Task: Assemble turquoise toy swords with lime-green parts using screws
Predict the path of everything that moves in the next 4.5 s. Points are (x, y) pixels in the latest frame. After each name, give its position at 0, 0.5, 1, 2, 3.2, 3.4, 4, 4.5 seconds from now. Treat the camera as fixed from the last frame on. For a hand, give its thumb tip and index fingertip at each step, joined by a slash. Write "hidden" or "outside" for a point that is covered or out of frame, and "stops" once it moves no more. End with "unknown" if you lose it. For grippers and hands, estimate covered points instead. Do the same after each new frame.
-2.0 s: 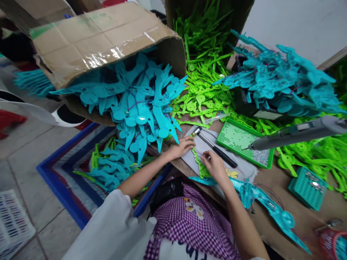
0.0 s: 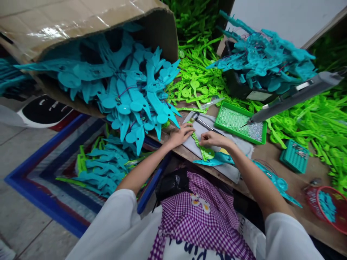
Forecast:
left hand: (192, 132)/(195, 131) (192, 133)/(195, 132) (192, 132)/(195, 131) (192, 133)/(196, 132) (199, 146)/(200, 143) stops
right hand: (198, 144)/(204, 145) (197, 146)/(203, 145) (200, 144)/(202, 145) (199, 146)/(204, 145) (199, 144)/(201, 145) (199, 144)/(203, 146) (203, 142)/(203, 145) (204, 151)/(202, 152)

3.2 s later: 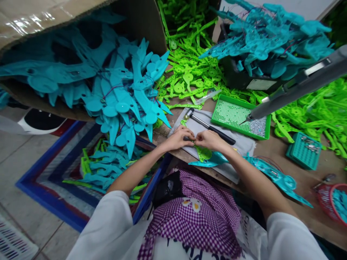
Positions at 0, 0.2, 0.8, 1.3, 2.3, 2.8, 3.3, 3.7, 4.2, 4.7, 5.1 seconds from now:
left hand: (194, 145)/(195, 142) (194, 145)/(194, 142) (194, 144)/(193, 141) (194, 144)/(196, 142) (193, 143)/(193, 141) (197, 143)/(192, 141) (198, 144)/(196, 141) (195, 147)/(202, 149) stops
right hand: (194, 143)/(197, 144) (194, 143)/(199, 145) (198, 141)/(199, 143) (199, 151)/(198, 152) (198, 151)/(196, 151) (200, 155)/(198, 154) (211, 158)/(203, 153) (213, 156)/(204, 152) (217, 159)/(210, 154) (218, 159)/(212, 155) (217, 157)/(213, 155)

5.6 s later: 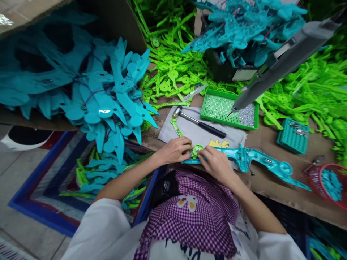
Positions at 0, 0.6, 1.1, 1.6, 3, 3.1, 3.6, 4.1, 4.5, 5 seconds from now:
lime-green blade half with open inner side: (189, 145) (188, 145) (187, 145) (187, 145) (186, 144) (186, 143) (187, 144) (187, 141) (187, 141) (185, 139)
left hand: (190, 152)/(194, 150) (197, 149)/(191, 150) (198, 148)/(208, 147) (195, 148)/(210, 153) (196, 148)/(210, 152) (197, 148)/(210, 152) (198, 148)/(211, 148) (179, 138)/(178, 131) (175, 138)/(173, 140) (182, 137)/(184, 135)
right hand: (201, 155)/(199, 155) (208, 150)/(208, 151) (216, 151)/(216, 153) (216, 151)/(215, 152) (226, 150)/(226, 151) (226, 150)/(226, 152) (227, 151)/(226, 152) (222, 142)/(218, 134) (199, 145)/(195, 142) (192, 151)/(185, 141)

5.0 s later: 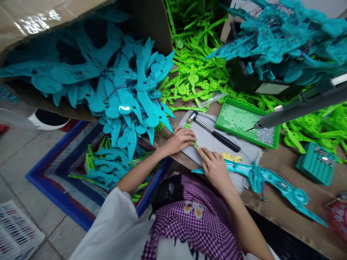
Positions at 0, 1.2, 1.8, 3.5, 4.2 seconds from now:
clear plastic blade insert: (214, 100) (214, 100) (214, 100) (218, 98) (215, 129)
left hand: (194, 144)/(196, 142) (188, 136)/(196, 133) (189, 136)/(199, 129) (212, 103)/(215, 99) (202, 151)/(201, 141)
right hand: (203, 160)/(197, 148) (203, 155)/(197, 143) (206, 155)/(199, 151) (203, 142)/(202, 143) (195, 141)/(197, 144)

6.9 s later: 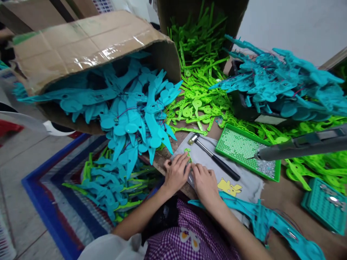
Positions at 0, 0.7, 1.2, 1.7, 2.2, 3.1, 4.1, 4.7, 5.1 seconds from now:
lime-green blade half with open inner side: (192, 167) (196, 176) stops
lime-green blade half with round end: hidden hidden hidden hidden hidden (215, 110) (212, 128) stops
lime-green blade cover with round end: hidden hidden hidden hidden hidden hidden hidden (162, 157) (194, 183)
left hand: (189, 165)/(192, 158) (184, 164)/(184, 156) (202, 142)/(205, 134) (169, 146)/(177, 139) (179, 169)/(184, 165) (176, 165)/(180, 159) (156, 173)/(157, 168) (155, 169)/(153, 164) (182, 181)/(184, 167)
right hand: (193, 173)/(190, 165) (204, 169)/(200, 164) (211, 191)/(205, 186) (210, 167)/(206, 164) (197, 129)/(195, 128) (220, 109)/(212, 113) (169, 172)/(166, 169) (165, 175)/(163, 168) (218, 216)/(206, 206)

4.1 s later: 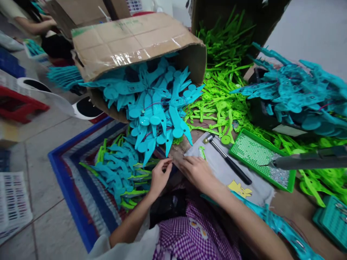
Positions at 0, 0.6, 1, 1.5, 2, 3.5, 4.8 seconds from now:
lime-green blade cover with round end: hidden (181, 150) (211, 178) (217, 183) (211, 175) (213, 176) (215, 177)
left hand: (172, 165)/(172, 161) (172, 161)/(169, 157) (202, 174)/(201, 163) (221, 191)/(218, 185) (203, 162)/(207, 155) (207, 165)/(209, 157) (208, 166)/(210, 158)
right hand: (186, 165)/(183, 162) (183, 167)/(180, 161) (232, 211)/(220, 201) (229, 209)/(226, 194) (219, 179)/(213, 177) (226, 206)/(218, 190) (219, 167)/(215, 157)

